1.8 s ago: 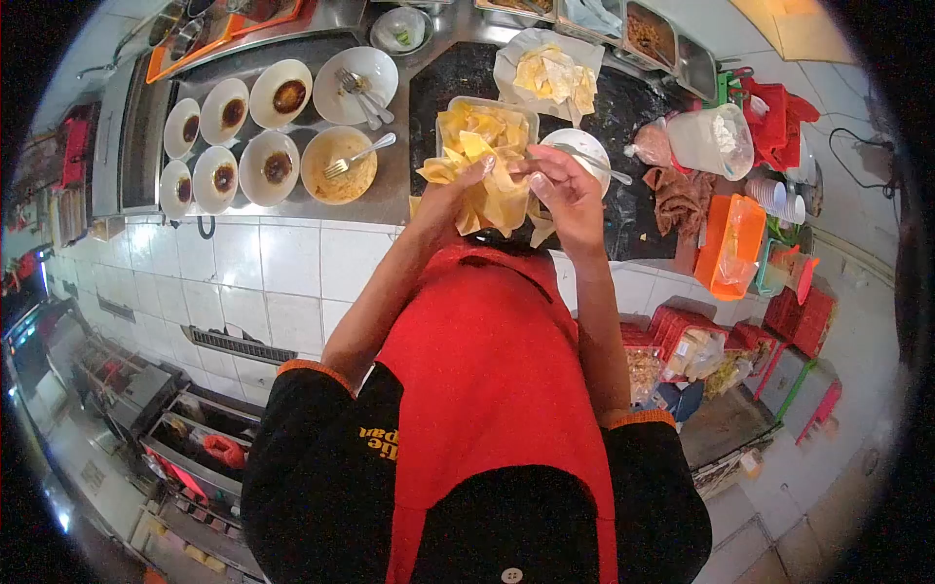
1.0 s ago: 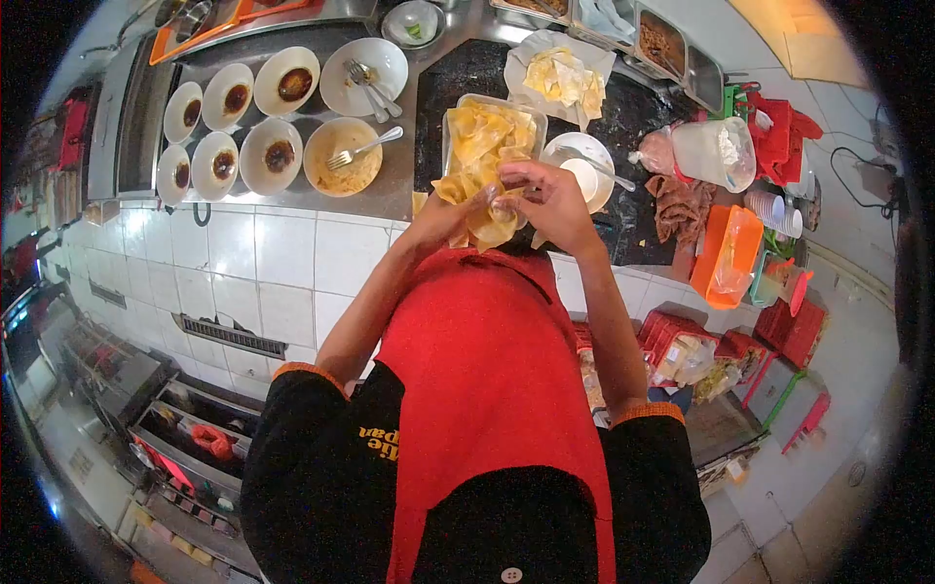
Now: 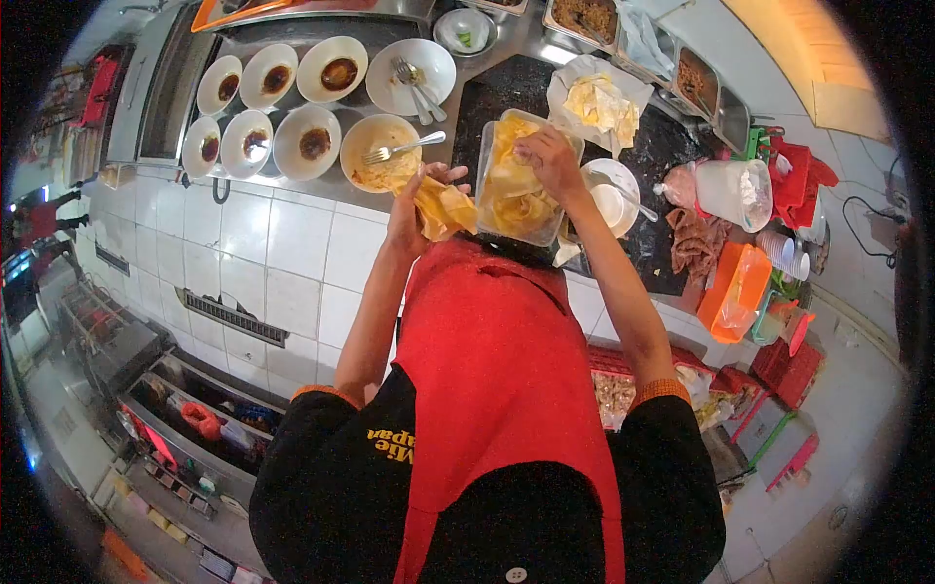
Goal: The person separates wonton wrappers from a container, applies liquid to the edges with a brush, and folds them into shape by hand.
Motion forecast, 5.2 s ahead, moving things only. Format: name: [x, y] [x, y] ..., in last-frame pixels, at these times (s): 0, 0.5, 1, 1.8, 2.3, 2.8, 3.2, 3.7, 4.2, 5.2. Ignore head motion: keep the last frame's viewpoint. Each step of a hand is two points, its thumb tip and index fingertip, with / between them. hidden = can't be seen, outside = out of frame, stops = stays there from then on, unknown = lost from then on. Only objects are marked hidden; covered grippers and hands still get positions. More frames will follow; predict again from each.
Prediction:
bunch of yellow wonton wrappers: [443, 209] [451, 199] [451, 192] [529, 181] [531, 198] [523, 193] [529, 186] [534, 187] [515, 214] [470, 199]
left hand: [420, 168]/[443, 169] [426, 158]/[454, 156] [425, 154]/[455, 145] [511, 147]/[539, 138] [535, 206]/[545, 184] [536, 180]/[535, 176] [551, 195]/[543, 176] [548, 192]/[541, 182] [526, 205]/[527, 195] [448, 160]/[479, 147]
right hand: [520, 157]/[518, 143] [514, 163]/[514, 136] [569, 167]/[588, 144] [554, 194]/[564, 177] [555, 201]/[577, 175] [590, 215]/[610, 196] [578, 221]/[596, 195] [563, 217]/[576, 190] [542, 210]/[548, 191] [514, 183]/[519, 169]

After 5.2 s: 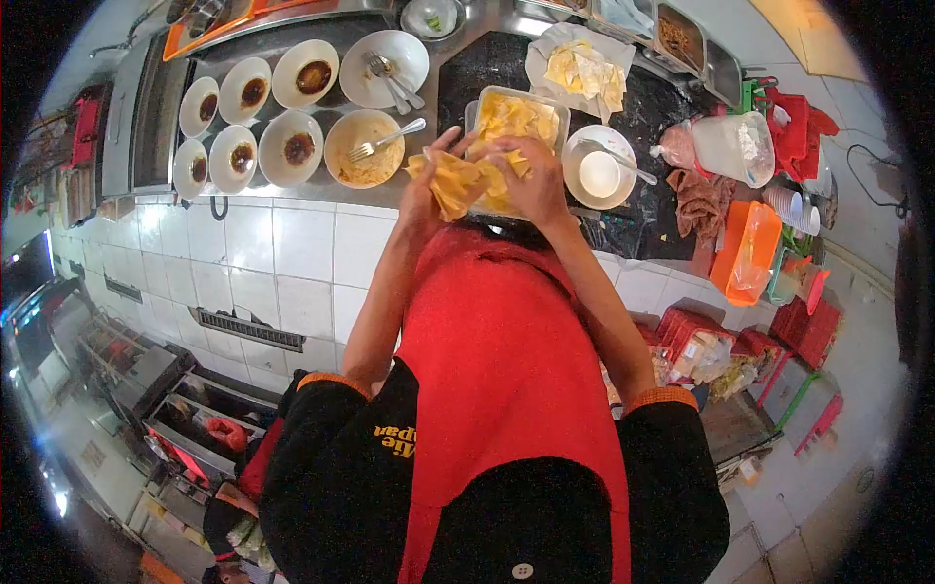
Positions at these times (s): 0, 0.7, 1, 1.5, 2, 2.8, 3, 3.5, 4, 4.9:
bunch of yellow wonton wrappers: [454, 182] [492, 182] [481, 193] [498, 187] [502, 161] [506, 157] [508, 157] [518, 160] [421, 201] [422, 210]
left hand: [426, 146]/[457, 129] [472, 143]/[504, 134] [435, 139]/[505, 136] [436, 141]/[511, 151] [516, 157]/[517, 150] [515, 142]/[514, 142] [514, 133]/[518, 130] [522, 144]/[527, 140] [443, 193]/[437, 193] [430, 207]/[423, 206]
right hand: [497, 160]/[500, 145] [509, 182]/[511, 159] [510, 185]/[515, 175] [518, 175]/[528, 139] [529, 171]/[533, 144] [534, 175]/[541, 140] [548, 162]/[557, 136] [545, 158]/[549, 140] [552, 166]/[555, 149] [509, 168]/[527, 153]

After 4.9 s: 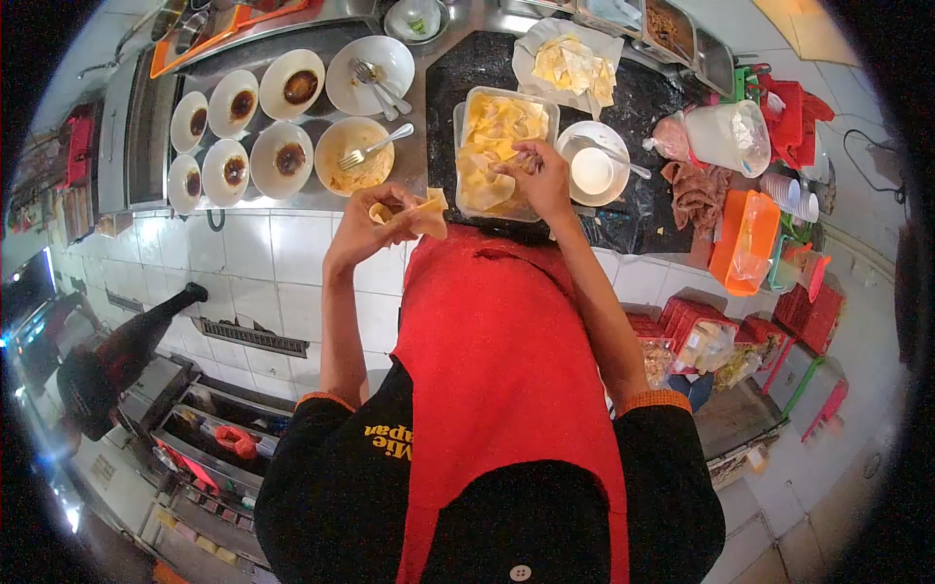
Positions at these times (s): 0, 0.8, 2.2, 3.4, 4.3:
bunch of yellow wonton wrappers: [412, 218] [483, 187] [490, 207] [488, 205] [482, 194]
left hand: [420, 215]/[413, 213] [453, 147]/[466, 152] [473, 194]/[499, 185] [500, 203]/[501, 191] [492, 198]/[483, 188]
right hand: [499, 170]/[516, 153] [528, 172]/[533, 149] [517, 194]/[532, 181] [504, 221]/[506, 187] [511, 210]/[516, 181]

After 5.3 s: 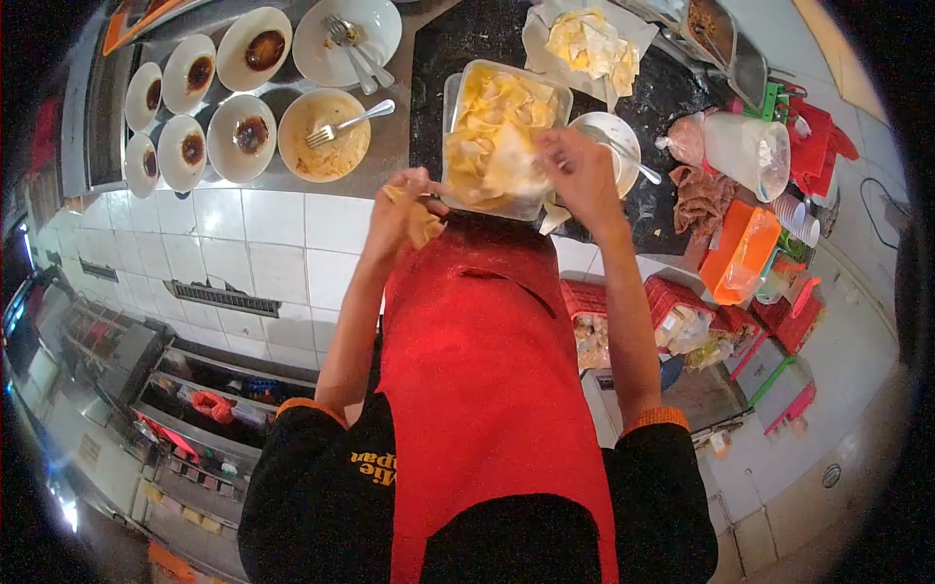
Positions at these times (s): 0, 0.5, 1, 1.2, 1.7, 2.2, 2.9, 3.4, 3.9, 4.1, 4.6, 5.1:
bunch of yellow wonton wrappers: [418, 219] [403, 223] [415, 218] [439, 225] [440, 195] [427, 195] [379, 216] [355, 227] [356, 226] [361, 225] [370, 216] [364, 215]
blue-handled plastic utensil: hidden hidden hidden hidden hidden hidden [597, 171] [532, 140] [515, 110] [512, 112] [519, 166] [545, 204]
left hand: [421, 175]/[426, 180] [396, 181]/[406, 185] [398, 169]/[425, 169] [440, 176]/[459, 167] [450, 159]/[467, 153] [426, 150]/[445, 140] [351, 165]/[382, 155] [328, 181]/[358, 170] [324, 182]/[356, 171] [329, 180]/[361, 169] [337, 167]/[369, 159] [334, 176]/[366, 162]
right hand: [540, 157]/[539, 143] [543, 98]/[543, 84] [525, 130]/[530, 108] [504, 159]/[504, 133] [787, 168]/[790, 167] [770, 175]/[772, 179] [644, 193]/[637, 183] [550, 153]/[557, 148] [522, 126]/[529, 114] [522, 127]/[527, 116] [529, 182]/[534, 177] [566, 228]/[570, 220]

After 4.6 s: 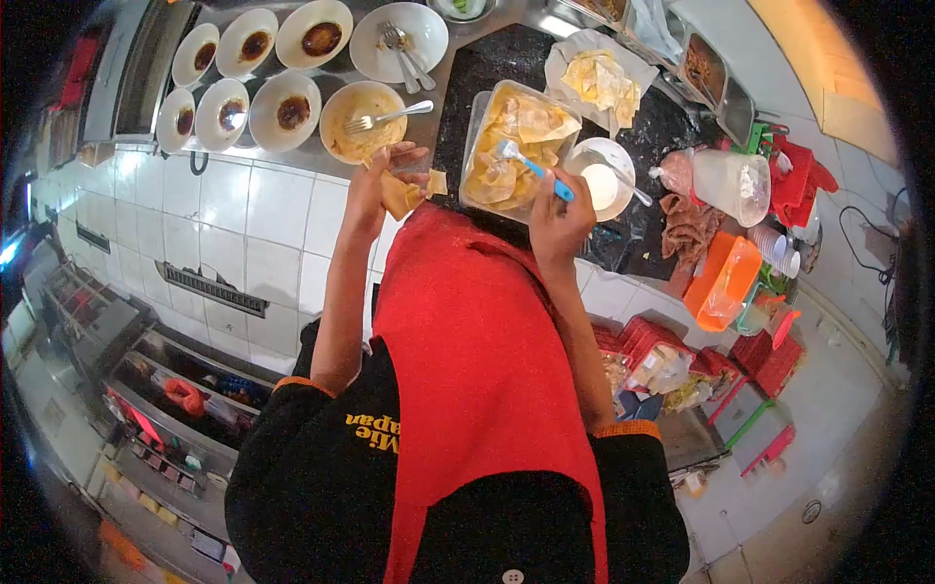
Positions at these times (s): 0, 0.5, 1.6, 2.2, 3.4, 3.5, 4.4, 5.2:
bunch of yellow wonton wrappers: [400, 193] [396, 190] [570, 223] [614, 235] [570, 226] [576, 227] [607, 241] [554, 136]
blue-handled plastic utensil: [535, 168] [554, 198] [743, 214] stops
left hand: [381, 143]/[407, 144] [378, 150]/[404, 146] [571, 174]/[583, 146] [602, 211]/[601, 199] [578, 219]/[568, 209] [586, 223]/[573, 211] [605, 226]/[598, 211] [546, 132]/[539, 118]
right hand: [546, 175]/[549, 173] [574, 211]/[578, 206] [568, 218]/[577, 197] [633, 229]/[643, 219] [609, 239]/[619, 217] [609, 257]/[619, 230] [618, 234]/[621, 209] [552, 126]/[556, 111]

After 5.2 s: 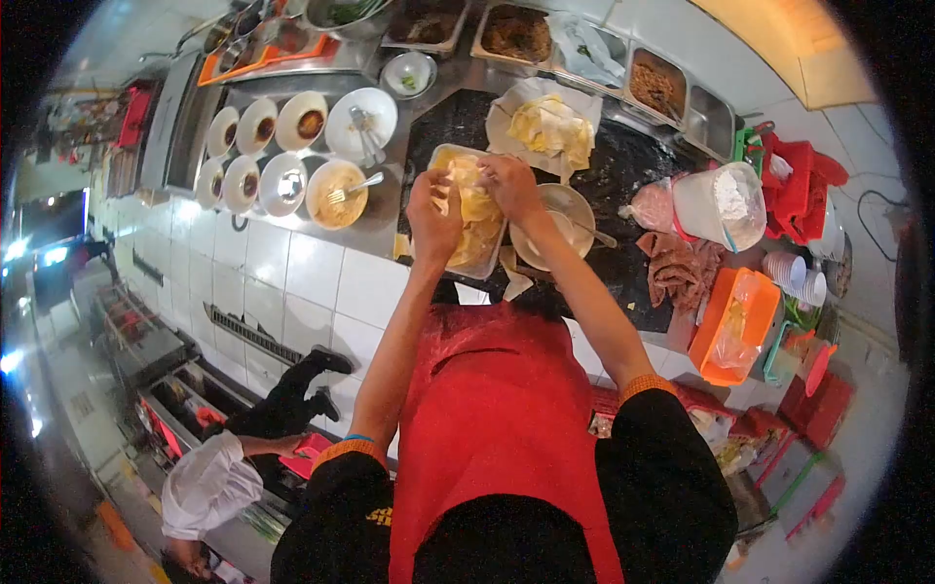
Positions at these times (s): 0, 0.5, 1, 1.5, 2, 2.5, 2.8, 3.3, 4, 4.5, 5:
stack of floured wonton wrappers: [551, 128] [551, 128] [551, 128] [579, 132] [498, 203] [479, 227] [492, 211] [471, 223] [469, 243] [477, 212] [491, 222]
left hand: [456, 185]/[447, 173] [464, 222]/[463, 209] [489, 228]/[489, 218] [497, 218]/[498, 209] [484, 196]/[487, 187] [443, 214]/[473, 201] [469, 183]/[495, 179] [438, 191]/[477, 181] [445, 208]/[474, 200] [443, 181]/[479, 178] [462, 183]/[488, 184]
right hand: [481, 179]/[483, 164] [589, 144]/[599, 140] [580, 148]/[590, 138] [603, 138]/[607, 124] [545, 152]/[547, 134] [569, 130]/[576, 107] [546, 155]/[549, 124] [544, 141]/[548, 124] [545, 122]/[539, 107] [543, 100]/[530, 84] [491, 191]/[476, 172]

